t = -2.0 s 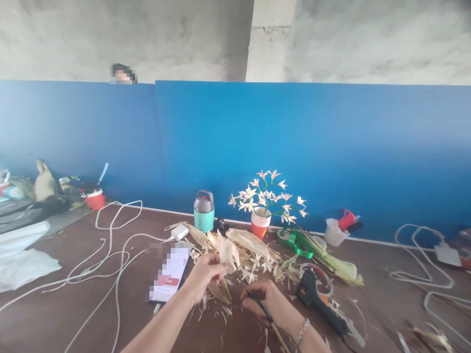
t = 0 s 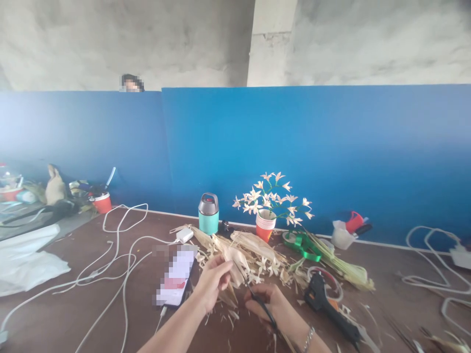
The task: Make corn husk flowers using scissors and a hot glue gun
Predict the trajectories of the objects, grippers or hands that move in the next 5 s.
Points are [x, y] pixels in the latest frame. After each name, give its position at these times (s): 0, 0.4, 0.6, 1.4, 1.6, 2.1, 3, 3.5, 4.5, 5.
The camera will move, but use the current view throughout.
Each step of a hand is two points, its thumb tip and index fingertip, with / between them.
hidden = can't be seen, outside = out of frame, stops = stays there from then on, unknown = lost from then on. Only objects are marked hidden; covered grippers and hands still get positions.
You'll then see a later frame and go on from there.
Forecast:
black-handled scissors: [252, 294] [252, 295] [252, 295] [253, 295] [253, 295] [255, 297] [259, 289] [268, 280] stops
dried corn husk piece: [234, 262] [235, 261] [235, 262] [235, 263] [235, 263] [237, 266] [228, 257] [242, 272] stops
left hand: [236, 263]/[228, 268] [238, 268]/[235, 268] [238, 268]/[235, 268] [241, 270]/[235, 272] [241, 270]/[236, 272] [241, 271]/[234, 273] [231, 260]/[226, 262] [243, 275]/[239, 274] [246, 273]/[245, 279] [244, 277]/[247, 283]
right hand: [242, 304]/[246, 305] [242, 306]/[245, 304] [242, 305]/[245, 304] [241, 304]/[246, 302] [240, 303]/[247, 302] [239, 303]/[245, 300] [245, 295]/[247, 289] [254, 285]/[255, 271] [248, 285]/[255, 275] [252, 281]/[257, 273]

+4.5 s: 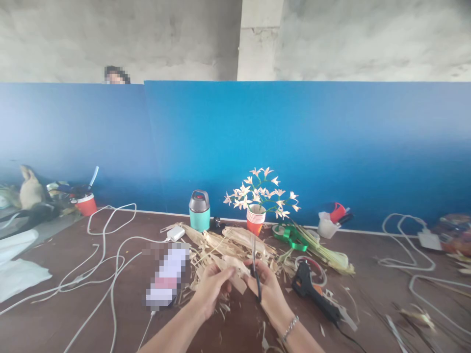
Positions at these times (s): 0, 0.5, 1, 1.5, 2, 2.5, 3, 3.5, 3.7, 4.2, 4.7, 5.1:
black-handled scissors: [255, 271] [258, 268] [260, 267] [250, 280] [258, 268] [249, 280] [244, 282] stops
dried corn husk piece: [233, 270] [232, 267] [210, 249] [214, 254] [231, 257] [216, 242] [222, 247] stops
left hand: [237, 266]/[236, 272] [235, 270]/[238, 276] [215, 249]/[210, 269] [221, 254]/[216, 258] [247, 276]/[243, 277] [223, 251]/[220, 256] [231, 261]/[225, 266] [230, 260]/[225, 264] stops
right hand: [238, 277]/[245, 268] [242, 274]/[248, 266] [245, 273]/[250, 263] [241, 284]/[240, 274] [242, 275]/[248, 263] [236, 283]/[237, 282] [233, 288]/[234, 286] [233, 285]/[235, 288] stops

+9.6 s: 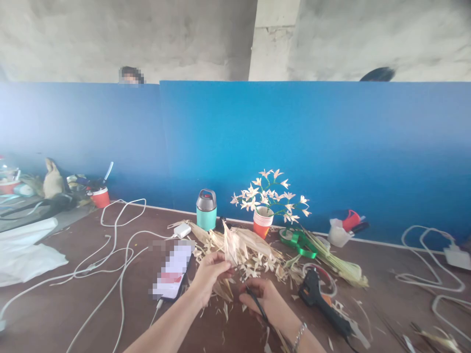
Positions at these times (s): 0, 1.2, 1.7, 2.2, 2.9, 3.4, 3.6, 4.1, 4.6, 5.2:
left hand: [233, 263]/[229, 263] [236, 264]/[230, 264] [235, 264]/[230, 264] [235, 263]/[230, 264] [234, 266]/[235, 268] [235, 267]/[234, 268] [235, 266]/[234, 268] [234, 265]/[234, 267] [238, 266]/[236, 268] [239, 267]/[237, 271]

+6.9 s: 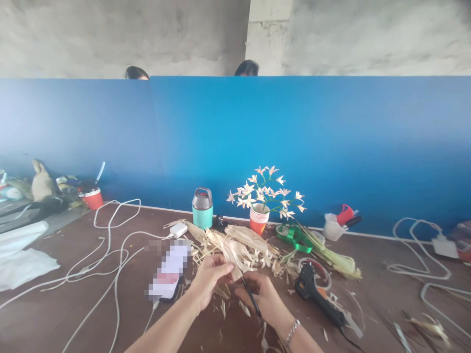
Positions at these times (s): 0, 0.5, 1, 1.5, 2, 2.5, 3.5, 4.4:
black-handled scissors: [246, 285] [246, 287] [246, 287] [247, 287] [252, 274] [244, 283] [244, 288] [243, 281]
dried corn husk piece: [229, 254] [227, 254] [228, 255] [229, 255] [219, 246] [213, 241] [220, 245] [237, 260]
left hand: [237, 264]/[229, 270] [238, 265]/[235, 271] [239, 264]/[235, 271] [238, 268]/[236, 273] [224, 254]/[221, 257] [217, 249]/[216, 248] [223, 254]/[221, 251] [236, 272]/[233, 252]
right hand: [233, 292]/[235, 287] [231, 294]/[235, 289] [231, 292]/[232, 289] [231, 292]/[235, 291] [240, 279]/[239, 276] [237, 295]/[238, 295] [235, 296]/[236, 299] [236, 292]/[236, 295]

